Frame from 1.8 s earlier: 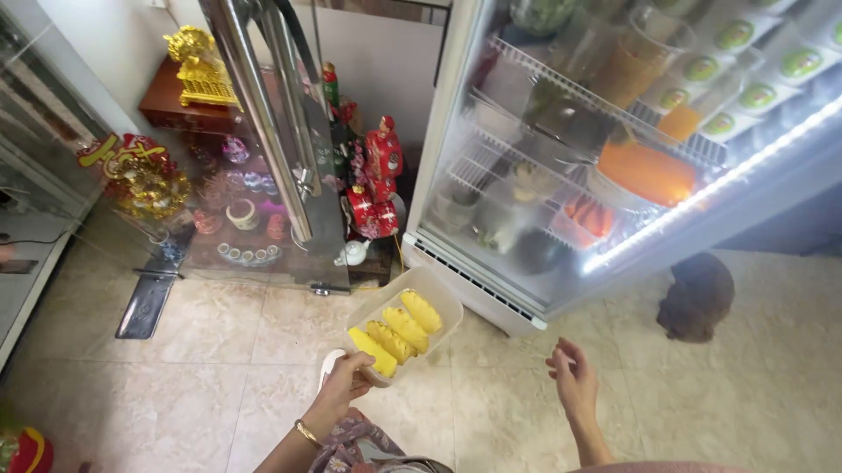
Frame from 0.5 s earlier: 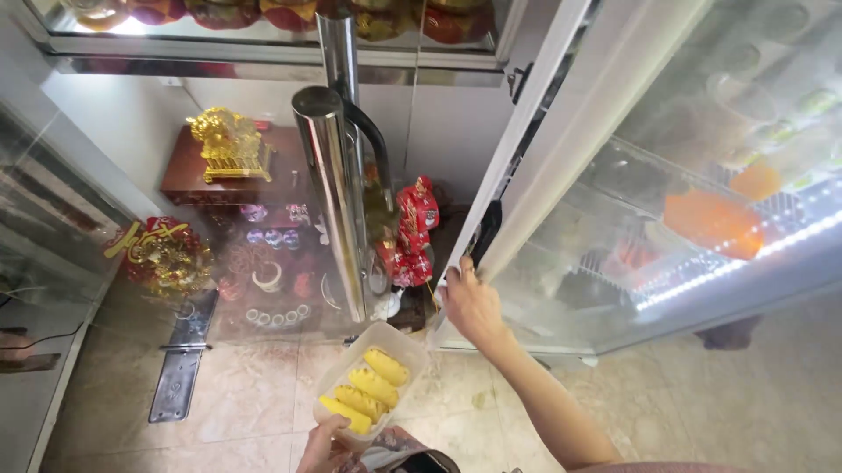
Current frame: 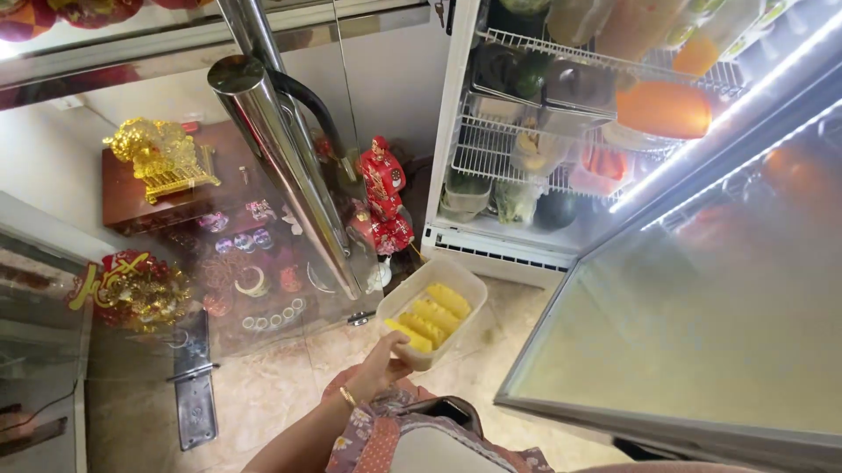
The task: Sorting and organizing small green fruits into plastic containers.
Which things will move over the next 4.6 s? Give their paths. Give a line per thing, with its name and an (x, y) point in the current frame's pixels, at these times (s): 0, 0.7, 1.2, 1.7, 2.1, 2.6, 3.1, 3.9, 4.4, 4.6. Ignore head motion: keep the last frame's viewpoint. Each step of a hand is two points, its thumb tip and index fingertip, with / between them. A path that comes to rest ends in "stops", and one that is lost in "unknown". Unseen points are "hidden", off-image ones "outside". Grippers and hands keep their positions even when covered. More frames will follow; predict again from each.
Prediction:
clear plastic tub of pineapple slices: (432, 313) (458, 203) (469, 147) stops
glass refrigerator door: (673, 251) (705, 319) (705, 319) (705, 319) (705, 319) (705, 319) (705, 319) (705, 319) (638, 226) (583, 149)
rectangular clear plastic tub of green fruits: hidden hidden (556, 188) (546, 186) (532, 175) (495, 206) (459, 221) (485, 226) (454, 237) (423, 248)
left hand: (402, 338)/(403, 343) (436, 252)/(439, 257) (460, 176)/(461, 179) (502, 168)/(504, 171) (498, 171)/(495, 173) (465, 249)/(456, 252) (435, 286)/(424, 289) (466, 257)/(464, 252) (442, 268)/(444, 273) (416, 282)/(416, 282)

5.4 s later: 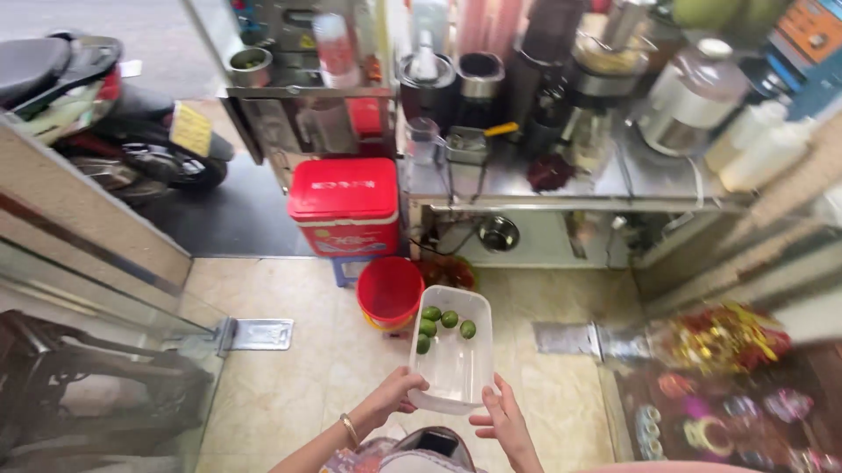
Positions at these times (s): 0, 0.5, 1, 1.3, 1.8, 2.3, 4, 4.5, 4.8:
rectangular clear plastic tub of green fruits: (451, 348) (388, 248) (403, 179) (411, 184) (403, 192) (413, 186) hidden (410, 120) (410, 120)
left hand: (424, 381)/(422, 374) (388, 273)/(385, 282) (376, 198)/(371, 207) (351, 182)/(353, 192) (351, 195)/(356, 205) (373, 195)/(383, 206) outside outside outside
right hand: (488, 386)/(492, 375) (424, 270)/(430, 270) (443, 182)/(441, 183) (450, 187)/(456, 184) (437, 202)/(453, 201) (450, 199)/(461, 197) unknown

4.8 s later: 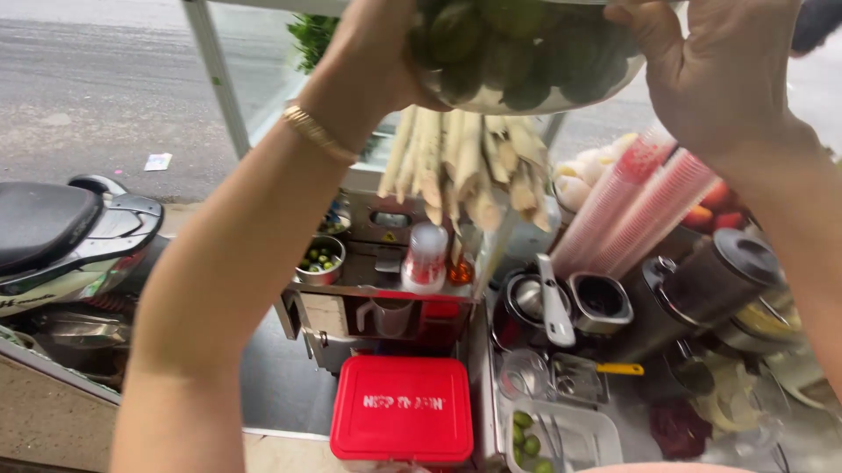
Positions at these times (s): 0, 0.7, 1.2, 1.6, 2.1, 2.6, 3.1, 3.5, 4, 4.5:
large rounded clear bowl of green fruits: (526, 50) (643, 458) outside (602, 453) (602, 435) (610, 426) stops
handful of small green fruits: hidden hidden hidden hidden hidden hidden (624, 427) (618, 429) (510, 424) hidden
left hand: outside outside/(542, 396) outside outside/(547, 430) outside/(578, 423) (634, 471)/(605, 407) (630, 458)/(610, 398) (628, 455)/(612, 406) (525, 452)/(499, 408) outside/(583, 411)

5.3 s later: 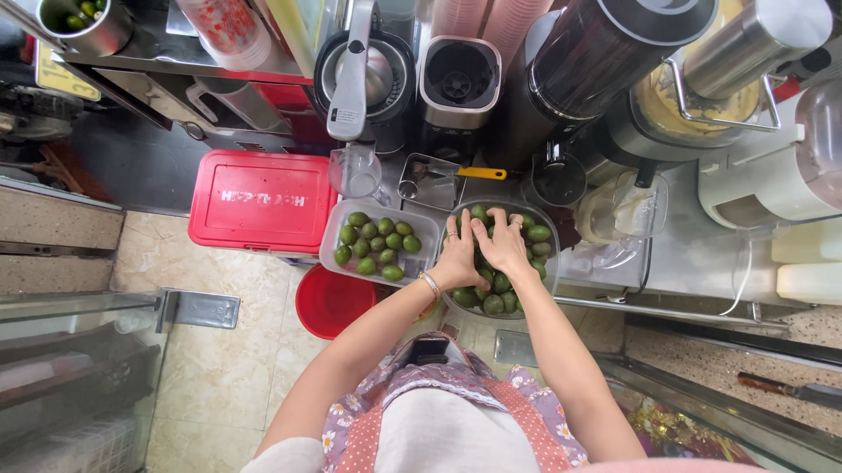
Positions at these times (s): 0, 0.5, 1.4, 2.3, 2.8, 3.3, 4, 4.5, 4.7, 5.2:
handful of small green fruits: hidden hidden hidden hidden hidden (497, 265) (403, 261) hidden hidden hidden
left hand: (488, 291)/(461, 212) (487, 292)/(467, 214) (489, 264)/(487, 216) (483, 308)/(495, 251) (488, 303)/(498, 245) (489, 288)/(495, 235) (408, 282)/(394, 235) (493, 308)/(489, 240) (490, 309)/(489, 237) (491, 301)/(487, 228)
right hand: (474, 223)/(491, 212) (476, 214)/(482, 210) (493, 225)/(493, 220) (499, 316)/(533, 272) (510, 284)/(537, 261) (498, 250)/(504, 242) (457, 262)/(464, 240) (506, 246)/(524, 223) (508, 246)/(524, 225) (503, 251)/(512, 237)

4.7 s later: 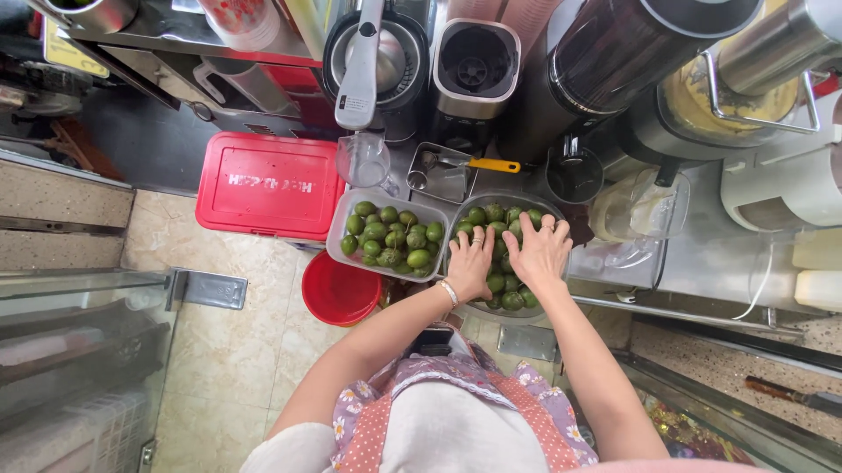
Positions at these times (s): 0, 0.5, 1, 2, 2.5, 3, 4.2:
left hand: (486, 299)/(487, 226) (488, 291)/(486, 217) (493, 279)/(493, 222) (452, 288)/(454, 242) (463, 289)/(475, 243) (473, 278)/(476, 245) (471, 341)/(470, 285)
right hand: (506, 236)/(523, 215) (501, 241)/(511, 227) (502, 236)/(507, 224) (470, 290)/(482, 254) (473, 300)/(486, 249) (472, 278)/(481, 243) (464, 305)/(500, 267)

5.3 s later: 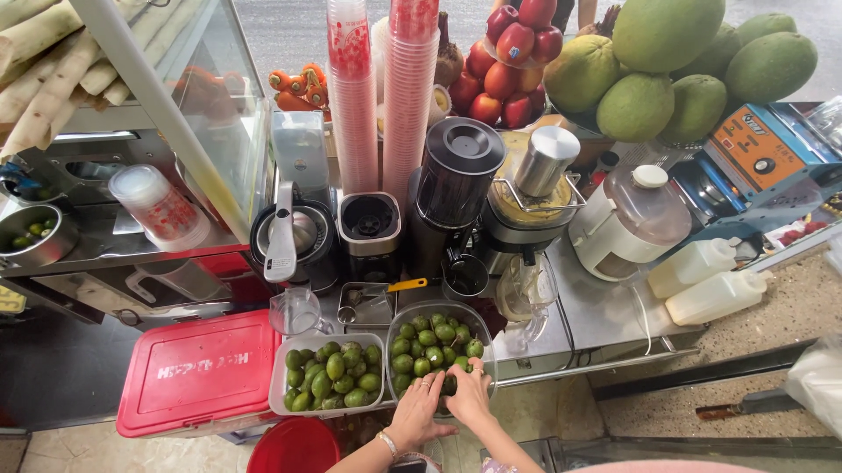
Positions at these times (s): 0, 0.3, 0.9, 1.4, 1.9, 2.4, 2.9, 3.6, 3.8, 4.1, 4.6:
left hand: (455, 435)/(439, 371) (457, 430)/(441, 373) (383, 391)/(371, 363) (332, 395)/(310, 375) (405, 385)/(392, 343) (413, 383)/(395, 330) (409, 373)/(400, 339) (419, 380)/(404, 342) (419, 377)/(406, 337) (428, 381)/(413, 357) (433, 386)/(423, 365)
right hand: (443, 404)/(448, 373) (446, 403)/(444, 376) (405, 386)/(416, 365) (354, 378)/(357, 353) (408, 341)/(421, 314) (405, 339)/(420, 316) (408, 342)/(417, 324) (409, 350)/(416, 335) (414, 350)/(418, 333) (423, 356)/(424, 337) (438, 363)/(436, 345)

